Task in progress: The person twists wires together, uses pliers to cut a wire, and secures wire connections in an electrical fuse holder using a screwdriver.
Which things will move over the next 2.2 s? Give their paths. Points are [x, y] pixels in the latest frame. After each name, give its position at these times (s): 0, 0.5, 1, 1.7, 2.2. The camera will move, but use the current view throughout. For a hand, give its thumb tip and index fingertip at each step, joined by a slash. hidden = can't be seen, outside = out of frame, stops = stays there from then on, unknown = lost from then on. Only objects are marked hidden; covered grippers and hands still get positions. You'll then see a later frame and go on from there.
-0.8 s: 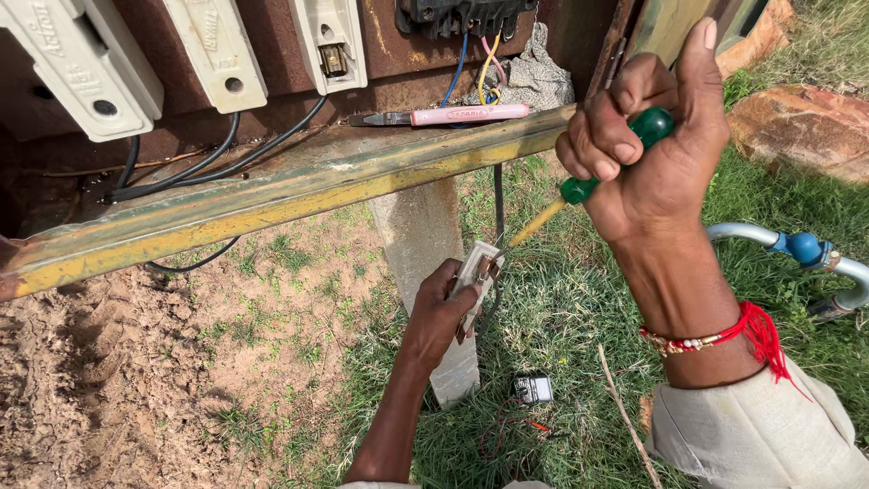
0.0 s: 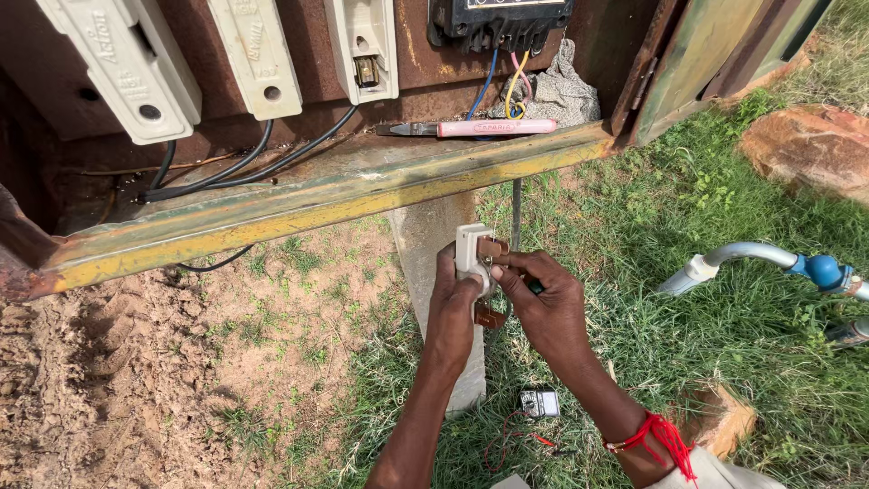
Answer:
green-handled screwdriver with yellow shaft: [534, 287] [528, 290] [529, 290] [520, 298] [531, 352]
left hand: [475, 280]/[477, 244] [482, 285]/[472, 228] [467, 285]/[464, 231] [466, 286]/[476, 244] [454, 284]/[460, 243]
right hand: [495, 276]/[495, 263] [484, 274]/[497, 273] [492, 272]/[497, 270] [499, 272]/[504, 278] [517, 262]/[511, 266]

